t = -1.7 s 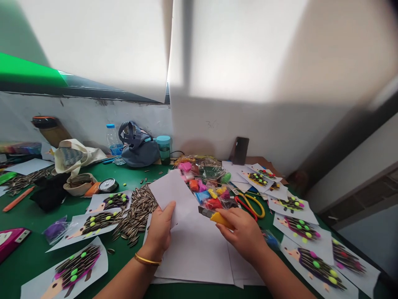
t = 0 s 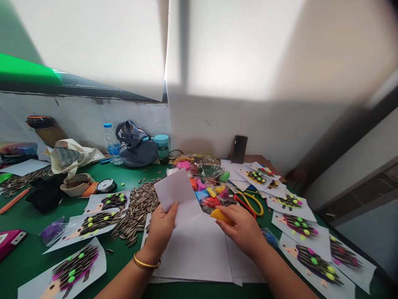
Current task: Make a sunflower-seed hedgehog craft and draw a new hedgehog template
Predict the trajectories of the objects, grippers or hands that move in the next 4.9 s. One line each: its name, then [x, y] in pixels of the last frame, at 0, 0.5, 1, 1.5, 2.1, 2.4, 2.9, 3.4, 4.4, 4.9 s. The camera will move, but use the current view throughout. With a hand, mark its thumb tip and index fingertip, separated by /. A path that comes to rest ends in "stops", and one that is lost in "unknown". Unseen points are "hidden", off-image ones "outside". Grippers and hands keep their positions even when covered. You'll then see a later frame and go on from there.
small white paper sheet: [178, 198] [179, 197] [181, 198] [182, 199] [185, 200] [186, 201] [188, 203] [189, 205] [191, 207] [192, 208]
left hand: [178, 202]/[178, 197] [180, 203]/[181, 199] [181, 205]/[182, 199] [183, 205]/[183, 201] [186, 207]/[186, 203] [186, 207]/[186, 203] [188, 209]/[189, 206] [189, 210]/[190, 206] stops

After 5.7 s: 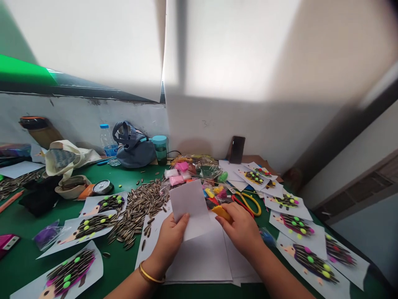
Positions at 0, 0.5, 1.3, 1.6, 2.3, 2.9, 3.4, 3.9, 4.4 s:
small white paper sheet: [191, 209] [192, 211] [193, 211] [193, 211] [195, 213] [197, 215] [198, 216] [200, 217] [201, 218]
left hand: [191, 213]/[192, 207] [192, 215]/[193, 209] [193, 215]/[194, 211] [192, 215]/[194, 212] [195, 217]/[196, 215] [196, 217]/[198, 217] [198, 219]/[198, 218] [199, 220]/[199, 221] [200, 220]/[200, 223]

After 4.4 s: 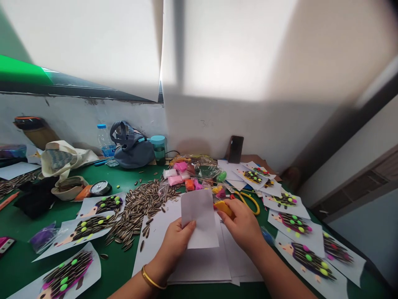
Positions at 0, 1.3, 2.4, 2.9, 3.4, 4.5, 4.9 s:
yellow utility knife: [223, 208] [243, 198] [250, 217] stops
small white paper sheet: [200, 218] [191, 212] [200, 217] [202, 216] [208, 210] [209, 210] [201, 220]
small white paper sheet: hidden hidden hidden hidden [188, 224] [185, 232] [175, 252]
left hand: [199, 221]/[199, 223] [193, 217]/[193, 212] [193, 217]/[194, 221] [187, 211]/[187, 212] [179, 206]/[178, 206] [184, 212]/[179, 196] [182, 222]/[186, 207]
right hand: [221, 211]/[221, 204] [237, 197]/[238, 191] [216, 215]/[213, 219] [215, 218]/[212, 219] [222, 208]/[217, 212] [218, 213]/[214, 215] [214, 220]/[213, 225]

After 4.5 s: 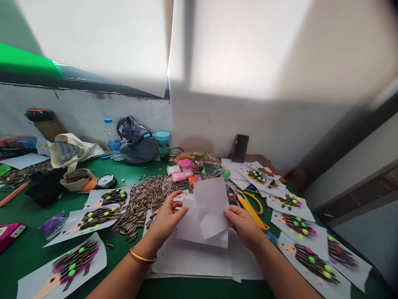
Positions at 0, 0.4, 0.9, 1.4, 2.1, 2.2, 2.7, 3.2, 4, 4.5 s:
small white paper sheet: [212, 207] [204, 217] [203, 226] [199, 232] [203, 232] [204, 232] [203, 215] [202, 237] [201, 232] [201, 232]
small white paper sheet: [192, 225] [181, 244] [181, 244] [181, 244] [181, 244] [181, 244] [181, 244] hidden hidden hidden
black pen: [236, 221] [236, 221] [236, 221] [236, 221] [236, 221] [236, 221] [236, 221] [236, 221] [231, 217] [220, 222]
left hand: [188, 207]/[183, 192] [186, 217]/[189, 203] [183, 206]/[186, 208] [189, 212]/[189, 213] [189, 211]/[189, 213] [190, 212]/[189, 213] [184, 208]/[185, 208] [191, 221]/[199, 218] [205, 269]/[214, 234] [211, 274]/[216, 234]
right hand: [222, 210]/[217, 212] [217, 217]/[215, 222] [221, 215]/[215, 215] [218, 219]/[216, 218] [219, 216]/[219, 213] [219, 217]/[220, 215] [223, 211]/[219, 211] [223, 249]/[212, 249] [238, 219]/[233, 217] [224, 227]/[219, 222]

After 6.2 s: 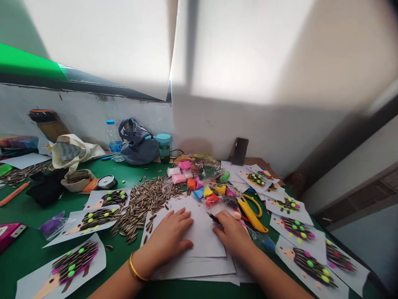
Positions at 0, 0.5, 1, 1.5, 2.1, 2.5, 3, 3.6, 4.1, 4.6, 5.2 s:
black pen: [215, 219] [220, 215] [228, 215] [227, 216] [226, 217] [228, 216] [227, 216] stops
left hand: [191, 247]/[196, 223] [190, 244]/[194, 221] [191, 232]/[194, 220] [188, 242]/[191, 220] [184, 239]/[188, 215] [187, 257]/[193, 219] stops
right hand: [217, 228]/[213, 223] [220, 222]/[214, 211] [222, 221]/[217, 211] [226, 209]/[221, 210] [220, 211]/[217, 212] [224, 210]/[220, 210] [222, 211]/[218, 211] [220, 212]/[217, 212] stops

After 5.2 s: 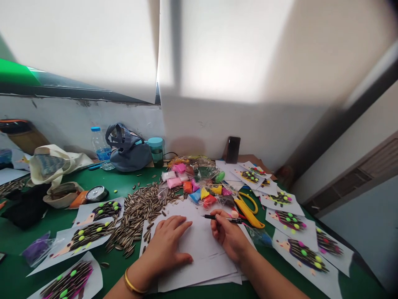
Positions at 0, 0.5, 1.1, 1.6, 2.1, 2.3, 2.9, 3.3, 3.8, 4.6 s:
black pen: [223, 218] [222, 220] [224, 241] [213, 244] [210, 255] [209, 254] [208, 254] [206, 255] [209, 254] [208, 257]
left hand: [187, 263]/[192, 224] [181, 243]/[190, 221] [177, 231]/[186, 222] [182, 240]/[187, 229] stops
right hand: [215, 214]/[213, 214] [217, 215]/[212, 216] [209, 237]/[206, 235] [199, 242]/[196, 238] [199, 253]/[195, 255] [198, 253]/[194, 254] [196, 253]/[193, 254] [196, 253]/[193, 255] [198, 251]/[196, 253] [197, 255]/[194, 256]

